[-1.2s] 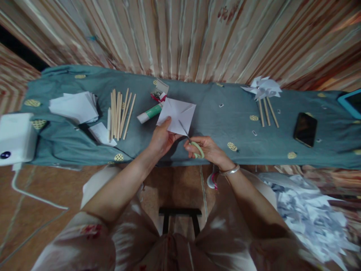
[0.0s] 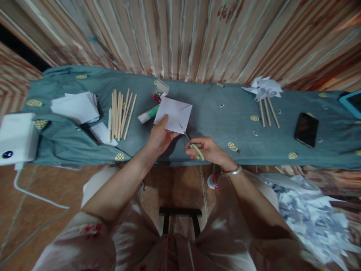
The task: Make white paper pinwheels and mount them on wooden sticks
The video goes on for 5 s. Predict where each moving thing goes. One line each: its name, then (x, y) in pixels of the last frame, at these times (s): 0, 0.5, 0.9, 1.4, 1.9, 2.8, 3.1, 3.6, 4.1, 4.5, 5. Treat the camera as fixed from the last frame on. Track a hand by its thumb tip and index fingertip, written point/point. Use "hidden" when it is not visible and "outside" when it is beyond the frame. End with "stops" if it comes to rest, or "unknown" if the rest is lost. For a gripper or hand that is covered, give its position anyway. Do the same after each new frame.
white paper square with diagonal cuts: (174, 114) (180, 121) (187, 124) (188, 123) (187, 121) (188, 121) stops
green-handled scissors: (190, 142) (221, 128) (220, 126) (220, 122) (222, 126) stops
green and white glue stick: (151, 114) (151, 114) (151, 114) (151, 114) (151, 114) (151, 114) (151, 114) (154, 113) (167, 110) (194, 128) (207, 121)
white glue stick cap: (143, 118) (143, 118) (143, 118) (143, 118) (143, 118) (143, 118) (143, 118) (155, 123) (170, 129) (185, 136) (171, 131)
left hand: (168, 115)/(172, 113) (178, 120)/(179, 118) (194, 139)/(198, 143) (183, 137)/(187, 129) (184, 140)/(186, 132) (177, 143)/(178, 141) (176, 145)/(177, 142) (150, 117)/(147, 104) (168, 113)/(167, 112) (194, 128)/(194, 137) (167, 128)/(173, 122)
right hand: (184, 153)/(188, 152) (215, 136)/(225, 128) (223, 133)/(225, 124) (221, 126)/(219, 123) (187, 124)/(196, 108) (195, 116)/(196, 107) (197, 114)/(196, 107) (202, 112)/(201, 107) (195, 118)/(193, 115) (195, 122)/(189, 123) (209, 108)/(204, 117)

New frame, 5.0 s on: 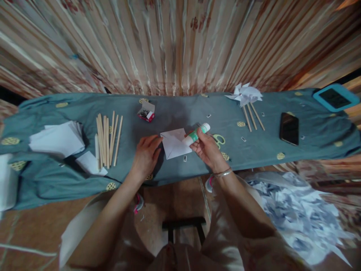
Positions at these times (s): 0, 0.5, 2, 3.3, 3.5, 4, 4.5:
green and white glue stick: (196, 135) (189, 130) (180, 130) (184, 133) (186, 133) (187, 130) (183, 129)
white glue stick cap: (162, 152) (152, 148) stops
left hand: (158, 148)/(163, 140) (174, 158)/(177, 151) stops
right hand: (196, 127)/(193, 134) (179, 137)/(184, 133) (172, 140)/(178, 134) (175, 143)/(180, 138) (176, 143)/(182, 137) (177, 140)/(182, 133) (174, 139)/(180, 132)

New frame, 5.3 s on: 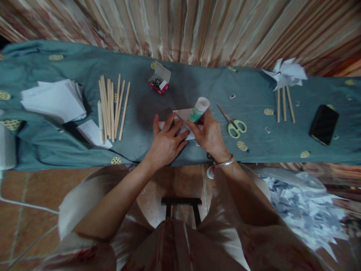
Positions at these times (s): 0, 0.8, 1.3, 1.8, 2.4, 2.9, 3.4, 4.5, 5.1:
white paper square with diagonal cuts: (186, 123) (186, 124) (186, 124) (191, 124) (191, 129) (191, 129) (191, 129) (190, 123) (192, 120)
green and white glue stick: (198, 111) (203, 107) (199, 108) (224, 108) (202, 113) (192, 118) (189, 121) (156, 113) (156, 113)
white glue stick cap: (161, 125) (161, 125) (161, 125) (160, 125) (166, 128) (170, 127) (171, 128) (140, 122) (143, 122)
left hand: (188, 141)/(191, 134) (188, 142)/(190, 135) (187, 141)/(190, 134) (186, 141)/(190, 132) (168, 132)/(168, 122) (174, 132)/(172, 123) (174, 133)/(173, 123) (175, 139)/(175, 126) (184, 138)/(185, 139)
right hand: (187, 122)/(194, 116) (190, 119)/(198, 112) (187, 120)/(195, 113) (216, 107)/(214, 111) (203, 113)/(198, 112) (195, 117)/(194, 114) (187, 122)/(188, 121) (201, 138)/(197, 129) (194, 144)/(190, 135)

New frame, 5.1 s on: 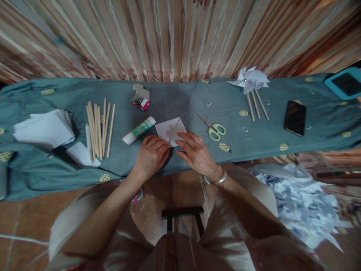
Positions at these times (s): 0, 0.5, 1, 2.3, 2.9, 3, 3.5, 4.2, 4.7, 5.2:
white paper square with diagonal cuts: (171, 132) (182, 144) (184, 142) (183, 142) (183, 142) (183, 142) (183, 142) (184, 145) (180, 142) (179, 142)
left hand: (168, 148)/(170, 149) (180, 163)/(181, 156) (183, 157)/(184, 158) (185, 160)/(188, 158) (185, 160)/(187, 158) (185, 160)/(187, 158) (185, 160)/(186, 158) (180, 159)/(185, 154) (180, 160)/(182, 155) (181, 160)/(183, 159)
right hand: (178, 152)/(174, 144) (187, 158)/(184, 159) (187, 158)/(186, 158) (189, 153)/(189, 156) (189, 152)/(190, 156) (189, 153)/(189, 155) (191, 155)/(182, 152) (200, 148)/(192, 138) (196, 154)/(186, 148) (192, 158)/(183, 151)

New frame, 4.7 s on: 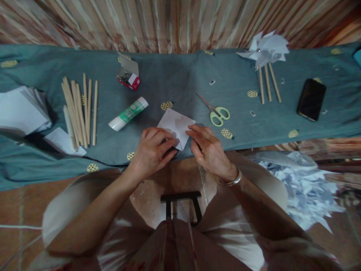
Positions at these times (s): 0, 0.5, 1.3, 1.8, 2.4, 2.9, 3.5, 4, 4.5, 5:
left hand: (175, 149)/(178, 142) (178, 149)/(179, 147) (175, 147)/(177, 148) (173, 146)/(174, 146) (172, 153)/(172, 153) (172, 154)/(175, 154) (162, 143)/(168, 136) (167, 145)/(171, 138) (171, 145)/(175, 138) (169, 145)/(174, 141)
right hand: (194, 141)/(183, 134) (189, 146)/(180, 138) (185, 146)/(180, 143) (178, 154)/(176, 140) (181, 149)/(179, 151) (179, 137)/(177, 141) (177, 138)/(175, 140) (176, 137)/(175, 138) (175, 137)/(174, 137) (176, 140)/(178, 140)

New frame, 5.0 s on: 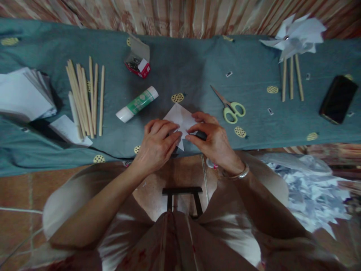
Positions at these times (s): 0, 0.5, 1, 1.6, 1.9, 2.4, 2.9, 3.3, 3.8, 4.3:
white paper square with diagonal cuts: (180, 124) (180, 123) (179, 122) (178, 122) (182, 123) (182, 122) (185, 129) (182, 131) (179, 137) (185, 139)
left hand: (178, 140)/(184, 136) (179, 141)/(183, 137) (180, 142)/(189, 130) (180, 141)/(190, 132) (180, 139)/(187, 131) (181, 135)/(186, 130) (180, 133)/(186, 129) (174, 130)/(175, 118) (168, 133)/(165, 113) (177, 123)/(181, 101)
right hand: (186, 135)/(187, 135) (186, 132)/(186, 135) (188, 131)/(186, 135) (188, 130)/(187, 132) (203, 122)/(197, 114) (190, 117)/(187, 109) (196, 121)/(193, 116) (193, 121)/(183, 109) (195, 124)/(184, 116) (205, 141)/(195, 131)

